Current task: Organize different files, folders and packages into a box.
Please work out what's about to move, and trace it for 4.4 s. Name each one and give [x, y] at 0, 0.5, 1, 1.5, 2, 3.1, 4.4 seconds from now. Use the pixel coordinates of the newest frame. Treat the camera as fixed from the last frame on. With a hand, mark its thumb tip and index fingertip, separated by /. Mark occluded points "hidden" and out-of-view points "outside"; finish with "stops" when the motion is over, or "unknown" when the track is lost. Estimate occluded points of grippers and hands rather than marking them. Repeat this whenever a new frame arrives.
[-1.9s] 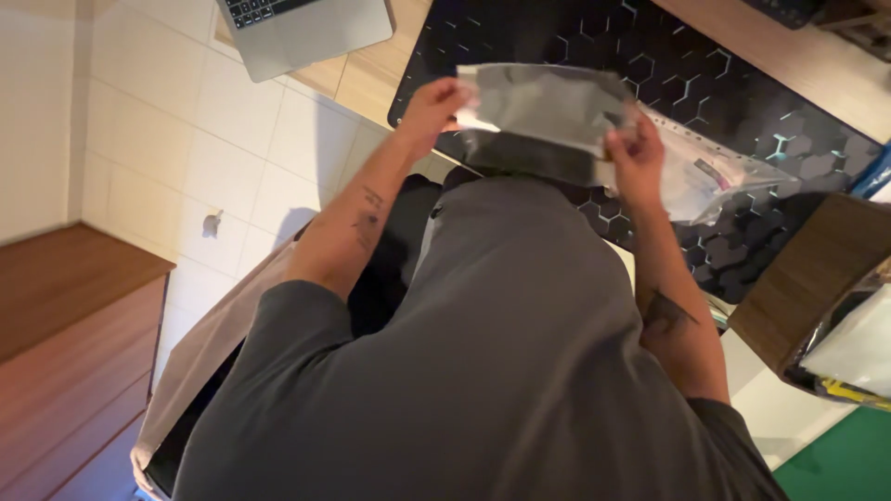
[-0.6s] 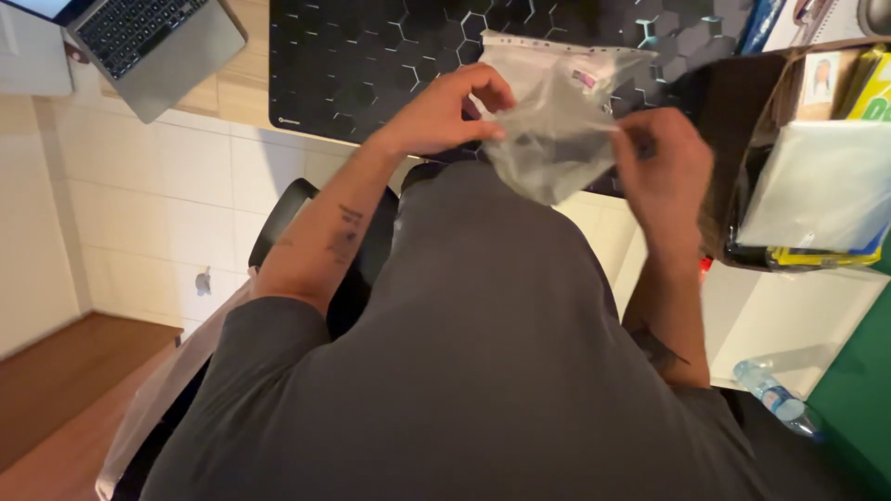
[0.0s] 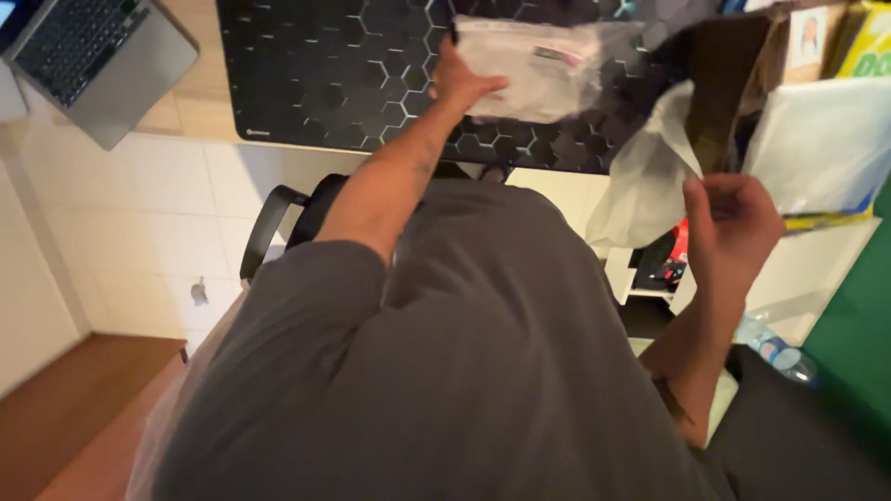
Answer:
clear plastic sleeve: [649, 174] [617, 150] [603, 154] [603, 133] [542, 94] [527, 105] [535, 116]
plastic sleeve filled with white papers: [532, 70] [529, 109] [523, 124] [489, 124] [364, 98] [390, 117] [423, 186]
left hand: [501, 82]/[451, 34] [503, 90]/[490, 62] [502, 115]/[496, 86] [458, 136]/[456, 114] [320, 130]/[326, 114] [351, 148]/[339, 124] [415, 218]/[405, 164]
right hand: [692, 187]/[701, 194] [659, 146]/[667, 150] [634, 151]/[642, 152] [636, 124]/[646, 125] [558, 82]/[568, 80] [482, 144]/[518, 63] [445, 190]/[426, 164]

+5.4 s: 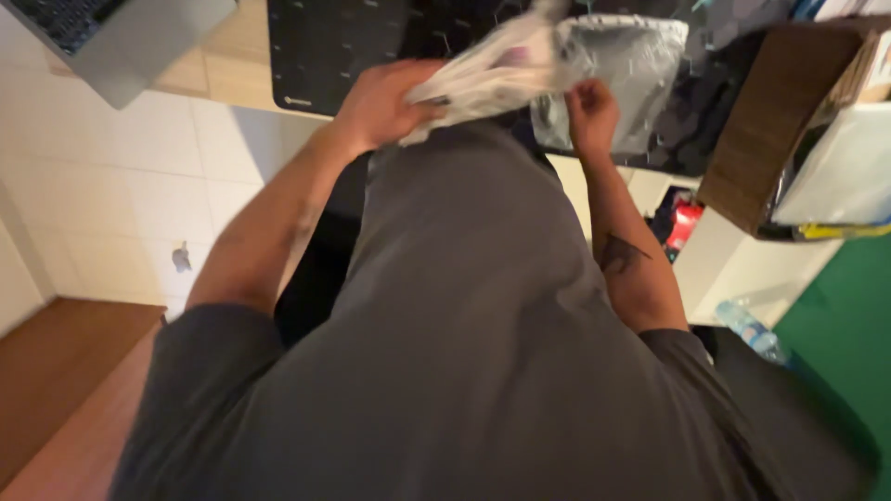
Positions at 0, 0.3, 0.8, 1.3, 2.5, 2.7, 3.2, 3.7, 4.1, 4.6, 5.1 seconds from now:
clear plastic sleeve: [620, 81] [610, 78] [659, 63] [612, 16] outside [535, 20] [539, 41] [547, 31] [535, 52] [545, 68] [521, 40]
plastic sleeve filled with white papers: [490, 72] [527, 87] [543, 83] [521, 42] [476, 75] [465, 73] [451, 62] [403, 75] [449, 88] [471, 101] [493, 65]
left hand: [441, 116]/[446, 67] [482, 108]/[498, 72] [487, 108]/[512, 67] [462, 101]/[480, 42] [412, 131]/[412, 73] [425, 129]/[425, 75] [401, 121]/[400, 64] [382, 132]/[362, 85] [412, 131]/[404, 88] [424, 117]/[446, 88] [454, 120]/[460, 80]
right hand: [569, 90]/[575, 90] [603, 92]/[605, 93] [581, 82]/[588, 78] [560, 65]/[571, 60] [552, 34]/[558, 29] [559, 22]/[563, 23] [575, 40]/[581, 36] [511, 65]/[516, 63] [504, 71]/[505, 68] [507, 81]/[512, 80] [488, 99]/[490, 94]

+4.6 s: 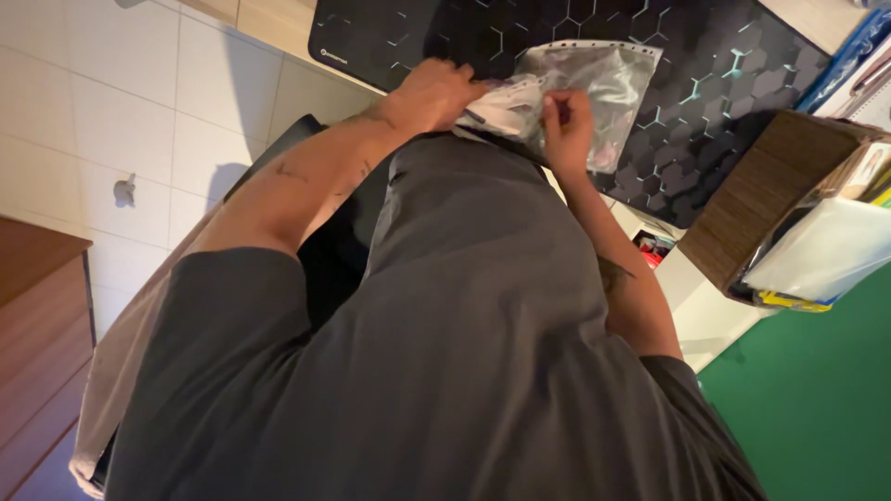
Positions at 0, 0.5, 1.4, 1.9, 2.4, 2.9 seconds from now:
clear plastic sleeve: [592, 97] [583, 64] [574, 77] [597, 98] [603, 92] [598, 117]
plastic sleeve filled with white papers: [508, 109] [539, 80] [539, 84] [583, 97] [600, 91] [595, 119]
left hand: [457, 111]/[487, 88] [486, 122]/[504, 85] [469, 101]/[447, 56] [529, 93]/[529, 78] [548, 69]/[554, 62] [569, 127]/[597, 104]
right hand: [547, 99]/[550, 99] [528, 111]/[532, 107] [537, 113]/[538, 112] [545, 105]/[548, 103] [614, 167]/[629, 134] [591, 136]/[623, 98]

